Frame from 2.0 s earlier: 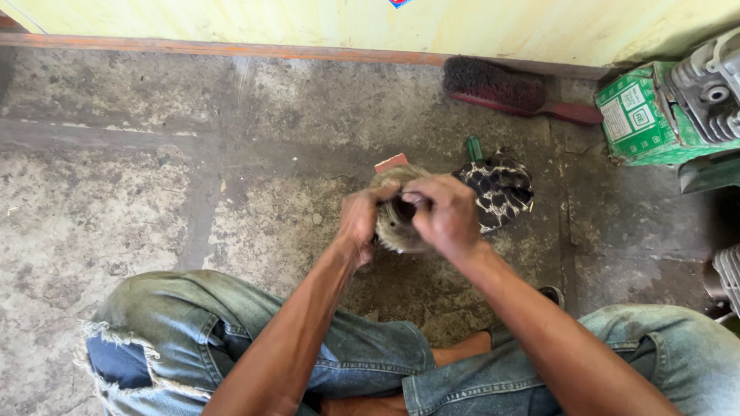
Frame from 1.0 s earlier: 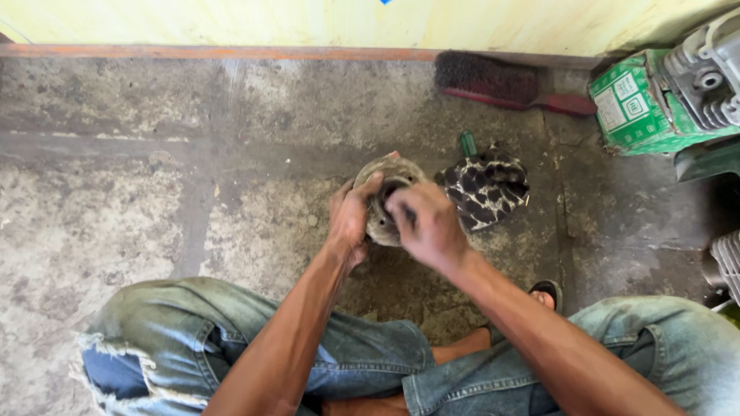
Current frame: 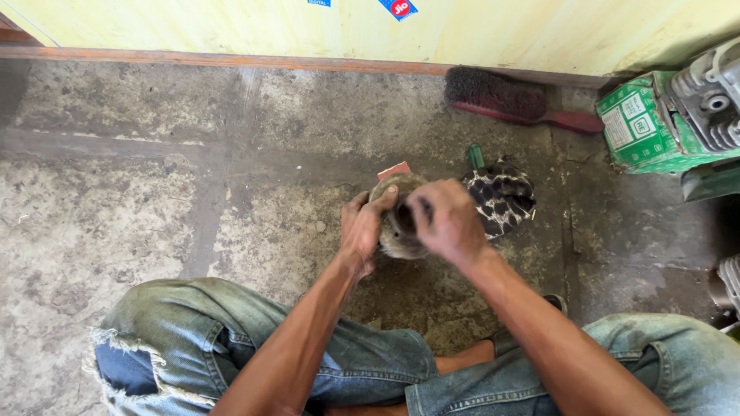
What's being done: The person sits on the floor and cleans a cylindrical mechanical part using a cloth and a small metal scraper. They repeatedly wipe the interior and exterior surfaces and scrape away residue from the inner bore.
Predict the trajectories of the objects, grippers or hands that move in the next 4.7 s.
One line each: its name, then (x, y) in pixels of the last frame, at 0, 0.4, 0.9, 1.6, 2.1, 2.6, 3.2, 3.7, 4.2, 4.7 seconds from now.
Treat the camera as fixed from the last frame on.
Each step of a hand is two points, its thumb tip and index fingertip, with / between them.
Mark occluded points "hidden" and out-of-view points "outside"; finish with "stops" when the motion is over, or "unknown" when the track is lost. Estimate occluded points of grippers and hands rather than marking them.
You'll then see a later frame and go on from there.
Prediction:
finned metal engine cylinder: (400, 217) (399, 218) (397, 218) (397, 215) (389, 192) (396, 193) (397, 195) (399, 194) (396, 189) (384, 194)
black and white patterned cloth: (501, 200) (501, 200) (501, 200) (501, 200) (520, 192) (498, 191) (432, 209) (446, 180) (422, 198) (452, 149)
small flat metal scraper: (421, 208) (413, 221) (412, 216) (416, 211) (452, 201) (462, 271) stops
left hand: (393, 196)/(385, 192) (392, 188)/(394, 191) (388, 188)/(389, 192) (391, 187)/(390, 189) (358, 166)/(367, 162) (362, 156)/(377, 156) (365, 156)/(387, 160) (366, 151)/(370, 158) (404, 175)/(388, 150) (375, 168)/(362, 154)
right hand: (411, 203)/(415, 202) (404, 216)/(407, 215) (404, 210)/(405, 213) (413, 205)/(414, 203) (447, 199)/(448, 201) (514, 185)/(511, 169) (431, 239)/(431, 233) (444, 204)/(433, 187) (396, 220)/(402, 198) (447, 176)/(444, 168)

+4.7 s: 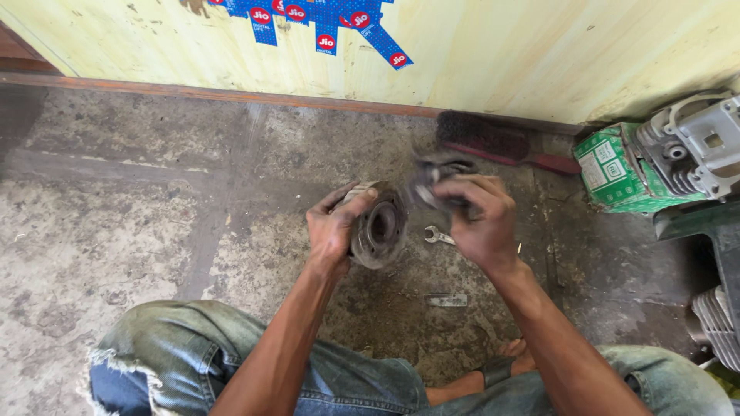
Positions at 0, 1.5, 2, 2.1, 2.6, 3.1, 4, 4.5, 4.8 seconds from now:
finned metal engine cylinder: (376, 224) (375, 240) (385, 245) (384, 244) (379, 255) stops
black and white patterned cloth: (439, 185) (514, 259) stops
small flat metal scraper: (446, 299) (439, 304) (412, 242) (405, 235) (395, 234) (390, 234) (394, 236) stops
left hand: (369, 199)/(356, 186) (345, 204)/(363, 206) (376, 214)/(362, 223) (374, 209)/(363, 219) (371, 216)/(349, 220) (374, 218)/(364, 230) (374, 221)/(354, 224) (372, 220)/(348, 221) (370, 220)/(345, 222)
right hand: (435, 209)/(432, 202) (456, 306)/(456, 296) (411, 246)/(409, 238) (404, 242)/(404, 233) (388, 243)/(393, 231) (381, 244)/(380, 233) (384, 241)/(386, 232) stops

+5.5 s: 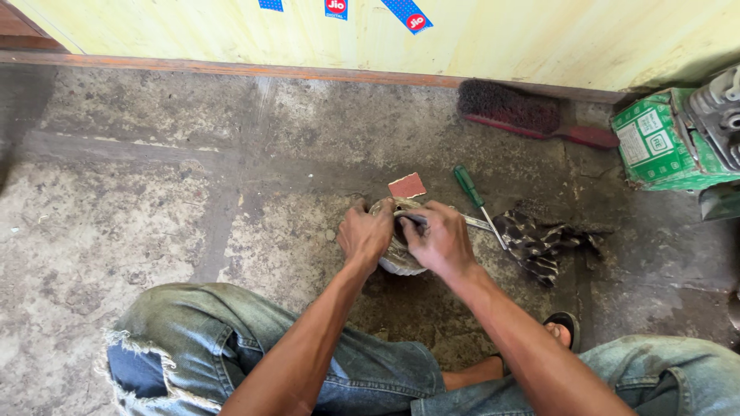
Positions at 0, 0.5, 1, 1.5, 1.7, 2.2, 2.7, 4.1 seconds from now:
small flat metal scraper: (414, 218) (411, 232) (435, 212) (418, 219) (418, 224) (421, 215) (417, 227) (414, 218)
left hand: (389, 202)/(362, 203) (391, 203)/(360, 203) (382, 204)/(369, 230) (397, 207)/(368, 227) (397, 209)/(374, 232) (396, 211)/(374, 235) (400, 209)/(370, 229) (401, 211)/(364, 224)
right hand: (405, 225)/(405, 215) (403, 233)/(402, 221) (418, 220)/(422, 220) (406, 230)/(417, 225) (404, 234)/(407, 226) (406, 226)/(412, 220) (402, 237)/(409, 227) (402, 232)/(407, 219)

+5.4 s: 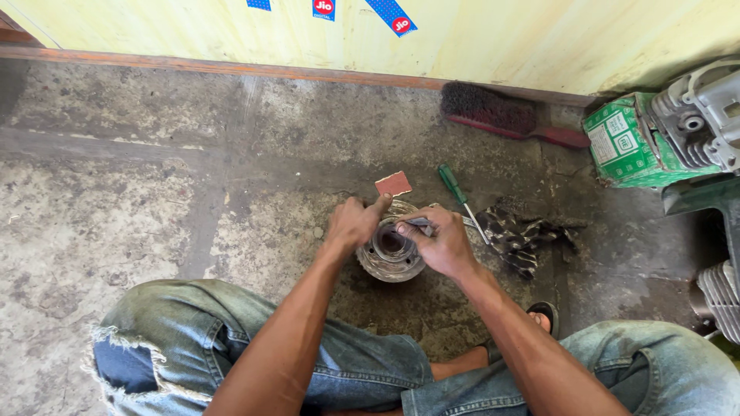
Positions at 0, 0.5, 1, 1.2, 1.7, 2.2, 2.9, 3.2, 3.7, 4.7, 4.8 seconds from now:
small flat metal scraper: (413, 222) (405, 238) (407, 231) (408, 247) (406, 238) (406, 243) (407, 254) (409, 257) (409, 255) (400, 256) (402, 258)
right hand: (398, 230)/(398, 223) (397, 237)/(392, 234) (399, 233)/(391, 234) (401, 248)/(393, 248) (405, 239)/(392, 239) (406, 247)/(393, 243) (395, 261)/(394, 246) (396, 265)/(396, 252) (395, 263)/(395, 257) stops

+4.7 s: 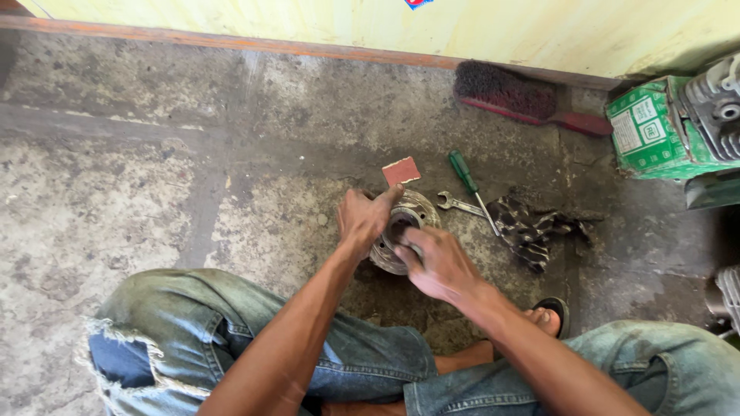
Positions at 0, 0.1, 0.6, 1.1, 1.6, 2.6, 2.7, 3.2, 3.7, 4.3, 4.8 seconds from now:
small flat metal scraper: (409, 247) (411, 249) (412, 248) (407, 222) (420, 212) (419, 212) (415, 216) (408, 230) (427, 209) (421, 210) (409, 217)
left hand: (398, 191)/(383, 213) (401, 192)/(382, 212) (400, 189)/(379, 211) (401, 185)/(384, 197) (402, 184)/(384, 194) (398, 187)/(378, 193) (396, 189)/(380, 194) (399, 189)/(380, 192) (400, 192)/(385, 195) (383, 173)/(373, 188) (397, 186)/(389, 194)
right hand: (401, 253)/(406, 250) (401, 254)/(404, 251) (400, 253)/(399, 247) (407, 232)/(416, 222) (416, 221)/(416, 215) (408, 217)/(409, 210) (407, 219)/(408, 215) (405, 228)/(401, 223) (418, 210)/(419, 207) (416, 215)/(421, 209) (409, 223)/(424, 224)

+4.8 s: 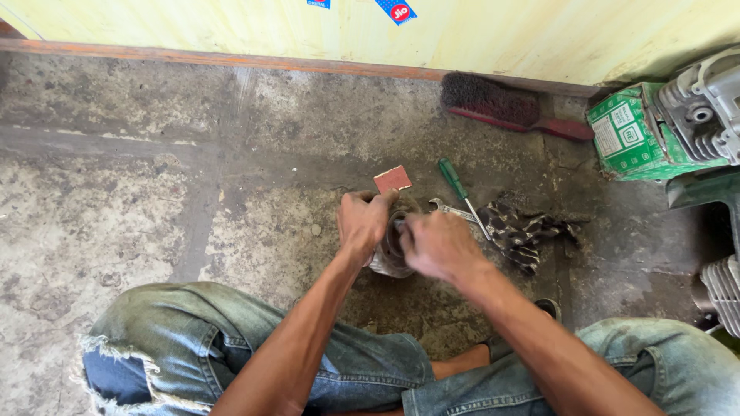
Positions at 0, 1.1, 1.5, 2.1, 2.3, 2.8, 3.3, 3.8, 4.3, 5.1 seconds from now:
small flat metal scraper: (404, 226) (412, 219) (426, 213) (410, 217) (407, 216) (410, 227) (409, 228) (408, 218) (408, 230) (408, 219)
left hand: (391, 196)/(384, 204) (400, 196)/(387, 198) (389, 189)/(384, 198) (384, 187)/(384, 195) (382, 183)/(382, 194) (383, 185)/(381, 195) (378, 189)/(376, 198) stops
right hand: (405, 233)/(419, 233) (410, 228)/(421, 231) (425, 221)/(425, 218) (396, 222)/(396, 213) (393, 220)/(394, 210) (404, 228)/(395, 224) (406, 225)/(394, 223) (400, 220)/(392, 214) (403, 229)/(394, 222) (405, 225)/(394, 218)

